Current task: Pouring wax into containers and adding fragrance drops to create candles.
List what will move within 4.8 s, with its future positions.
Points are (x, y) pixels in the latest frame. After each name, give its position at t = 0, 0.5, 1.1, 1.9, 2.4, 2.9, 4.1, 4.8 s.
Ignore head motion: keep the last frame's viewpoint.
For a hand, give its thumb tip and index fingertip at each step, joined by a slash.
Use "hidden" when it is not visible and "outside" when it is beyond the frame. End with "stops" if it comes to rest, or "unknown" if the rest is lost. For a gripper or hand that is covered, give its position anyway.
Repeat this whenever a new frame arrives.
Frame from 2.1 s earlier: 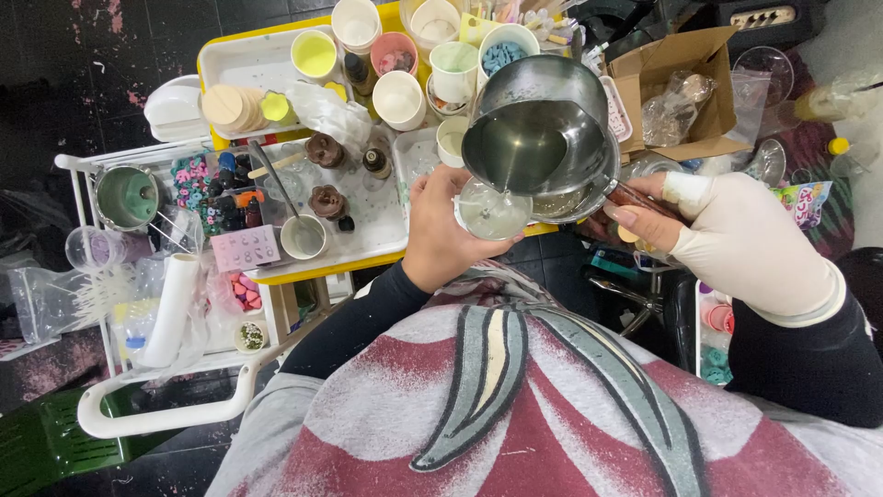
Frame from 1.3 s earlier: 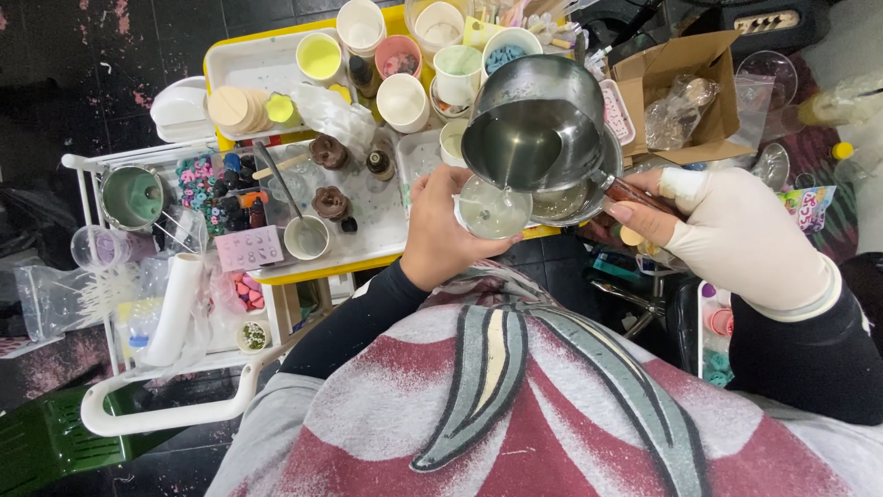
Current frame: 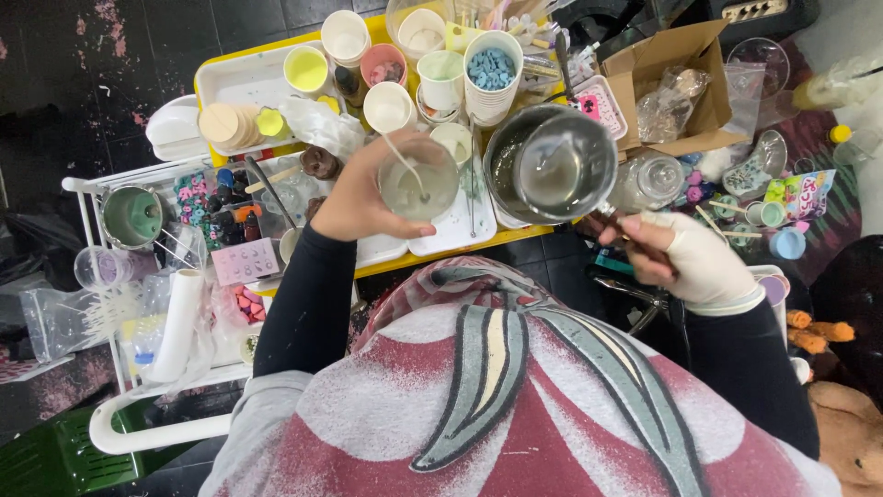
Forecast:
glass candle jar with wick: (418, 179) (456, 215) (481, 192) (486, 186) (486, 185) (486, 183) (426, 171) (469, 184)
small steel saucepan with wooden handle: (564, 166) (577, 151) (542, 114) (534, 99) (531, 95) (527, 92) (568, 155) (554, 99)
left hand: (429, 234)/(429, 140) (469, 255)/(455, 186) (500, 229)/(475, 159) (503, 227)/(478, 159) (503, 225)/(478, 157) (502, 225)/(477, 156) (433, 231)/(451, 151) (481, 228)/(469, 157)
right hand: (631, 219)/(609, 243) (646, 210)/(616, 233) (627, 184)/(601, 184) (622, 187)/(612, 162) (621, 189)/(610, 157) (619, 187)/(613, 156) (634, 212)/(602, 226) (629, 180)/(605, 168)

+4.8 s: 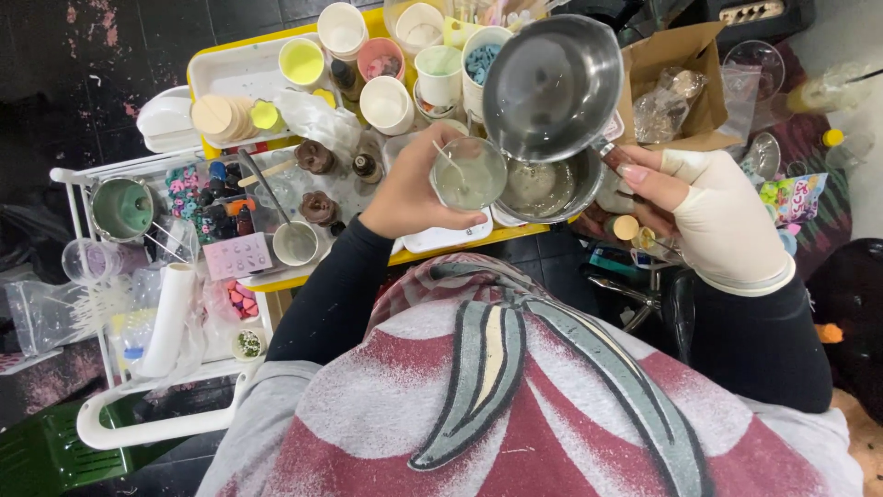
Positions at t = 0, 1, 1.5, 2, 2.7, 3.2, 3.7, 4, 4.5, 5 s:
glass candle jar with wick: (468, 174) (474, 165) (474, 167) (472, 166) (469, 164) (466, 162) (445, 168) (418, 164) (392, 167) (387, 176)
small steel saucepan with wooden handle: (553, 88) (506, 84) (497, 89) (481, 134) (502, 93) (539, 76) (575, 138) (566, 158) (557, 184) (538, 184)
left hand: (480, 219)/(468, 147) (493, 205)/(472, 100) (490, 203)/(471, 109) (487, 207)/(475, 124) (489, 203)/(470, 98) (485, 206)/(465, 138) (463, 215)/(445, 143) (432, 221)/(427, 121) (411, 229)/(416, 143) (406, 232)/(406, 150)
right hand: (628, 170)/(603, 159) (593, 182)/(588, 142) (586, 185)/(583, 140) (577, 198)/(567, 162) (588, 186)/(588, 145) (612, 164)/(594, 145) (622, 206)/(599, 205) (615, 218)/(592, 219) (604, 243)/(590, 255) (522, 246)/(508, 258)

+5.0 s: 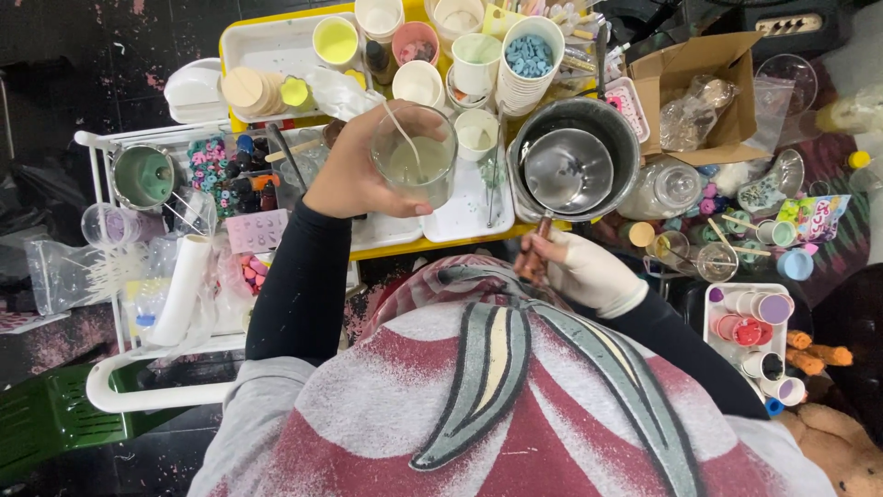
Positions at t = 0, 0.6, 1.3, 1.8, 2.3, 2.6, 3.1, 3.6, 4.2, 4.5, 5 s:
glass candle jar with wick: (414, 152) (361, 166) (312, 172) (317, 178) (363, 217) (399, 228) (406, 232) (439, 239) (447, 245) stops
small steel saucepan with wooden handle: (568, 171) (503, 155) (487, 139) stops
left hand: (429, 211)/(435, 127) (379, 222)/(379, 138) (337, 223)/(325, 142) (342, 226)/(323, 139) (384, 260)/(363, 177) (415, 270)/(398, 191) (423, 276)/(409, 197) (451, 286)/(442, 199) (458, 291)/(450, 205) stops
right hand: (540, 236)/(524, 248) (475, 140)/(446, 138) (414, 158)/(414, 149) (412, 195)/(400, 155) (422, 191)/(428, 171) (425, 200)/(425, 178) (472, 244)/(465, 229) (493, 213)/(492, 194) (458, 248)/(442, 224) (449, 246)/(435, 231) (445, 231)/(433, 204)

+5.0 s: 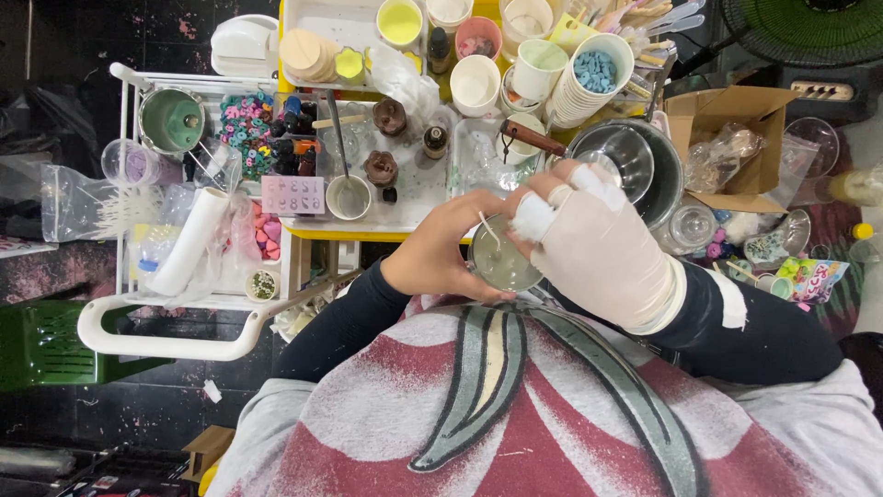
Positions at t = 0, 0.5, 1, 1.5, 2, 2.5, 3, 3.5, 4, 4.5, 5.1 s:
glass candle jar with wick: (505, 254) (505, 254) (505, 254) (507, 251) (505, 249) (505, 246) (489, 237) (433, 215) (427, 212) (419, 209) (417, 207)
left hand: (505, 297)/(512, 213) (507, 297)/(515, 211) (505, 299)/(515, 214) (506, 296)/(511, 211) (502, 293)/(509, 210) (497, 289)/(500, 207) (489, 276)/(494, 199) (454, 235)/(437, 189) (453, 230)/(426, 192) (439, 229)/(403, 185) (363, 210)/(353, 170)
right hand: (516, 239)/(513, 211) (525, 238)/(516, 223) (529, 241)/(520, 225) (532, 237)/(525, 225) (517, 245)/(516, 205) (517, 233)/(502, 177) (520, 227)/(541, 187) (571, 248)/(575, 225) (571, 249)/(571, 233) (513, 266)/(506, 246) (496, 235)/(500, 225)

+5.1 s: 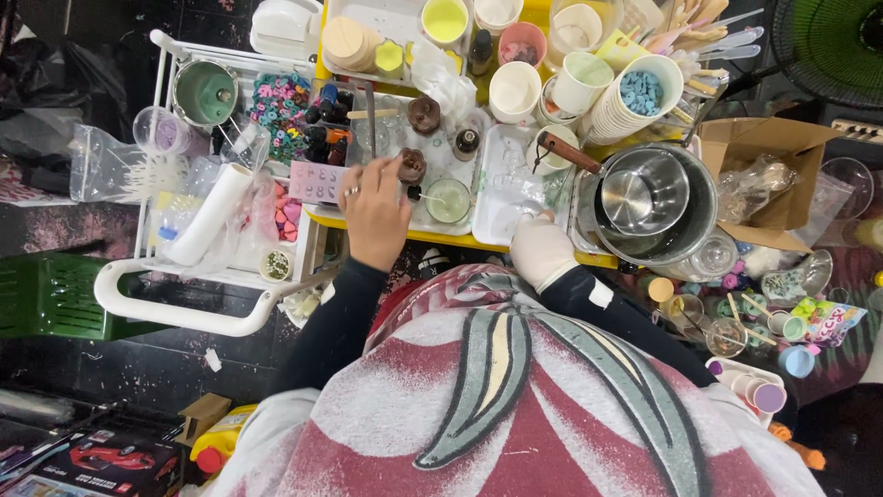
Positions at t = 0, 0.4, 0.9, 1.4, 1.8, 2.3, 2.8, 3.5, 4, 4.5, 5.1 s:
thin metal stirring spoon: (559, 197) (559, 197) (553, 217) (532, 218) (544, 213) (556, 225) (552, 225) (539, 222) hidden hidden hidden
small cup of brown wax: (411, 167) (412, 166) (402, 164) (402, 166) (413, 171) (421, 173) (420, 170) (414, 153) (485, 210) (498, 217) (458, 197)
brown flower-shaped wax piece: (410, 163) (413, 160) (404, 158) (404, 161) (415, 167) (424, 169) (423, 165) (414, 148) (512, 217) (519, 228) (536, 230)
left hand: (402, 197)/(399, 157) (414, 186)/(411, 142) (408, 180)/(403, 144) (409, 181)/(403, 143) (417, 186)/(413, 160) (422, 191)/(421, 157) (429, 183)/(419, 152) (433, 164)/(415, 131) (508, 231)/(498, 177) (519, 234)/(505, 201) (487, 206)/(468, 166)
right hand: (525, 239)/(530, 229) (525, 248)/(524, 246) (525, 264)/(536, 240) (526, 266)/(520, 248) (578, 247)/(578, 248) (585, 251)/(585, 249) (582, 247)/(580, 246) (567, 232)/(567, 235) (480, 261)/(509, 177) (491, 233)/(512, 172) (506, 255)/(539, 187)

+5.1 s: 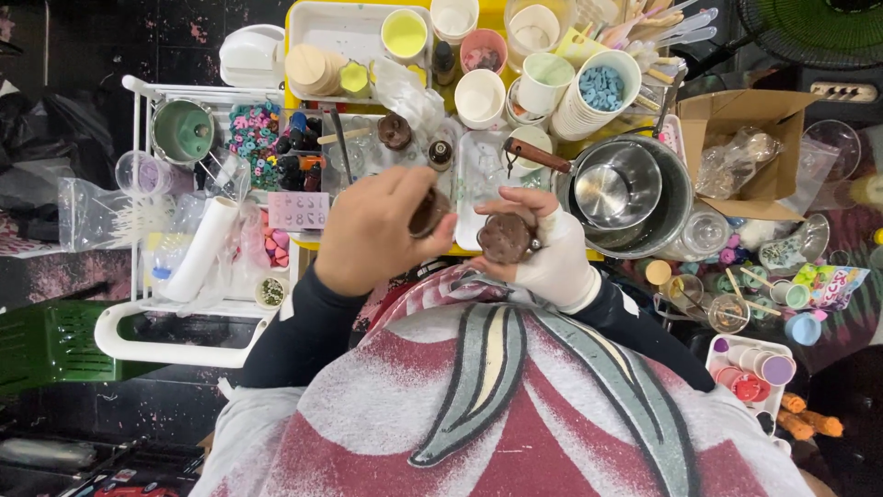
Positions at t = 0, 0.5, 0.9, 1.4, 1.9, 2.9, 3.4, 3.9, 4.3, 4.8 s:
thin metal stirring spoon: hidden hidden hidden hidden hidden (722, 199) (703, 199) (678, 196) (662, 211) (664, 200)
small cup of brown wax: (428, 213) (390, 196) (394, 211) (381, 220) (432, 216) (627, 180) (621, 173) (522, 233) (482, 206) (490, 204)
brown flower-shaped wax piece: (505, 237) (513, 253) (473, 226) (466, 220) (510, 211) stops
left hand: (454, 220)/(430, 184) (414, 199)/(387, 177) (417, 215)/(394, 191) (402, 229)/(385, 190) (461, 235)/(432, 171) (622, 216)/(652, 158) (629, 199)/(638, 145) (532, 264)/(533, 219) (521, 231)/(530, 203) (489, 196)/(478, 178)
right hand: (478, 266)/(502, 195) (486, 278)/(508, 220) (452, 251)/(480, 212) (440, 245)/(479, 195) (626, 278)/(611, 236) (852, 275)/(787, 239) (825, 246)/(770, 224) (805, 235)/(756, 215) (784, 269)/(740, 235) (792, 266)/(747, 230)

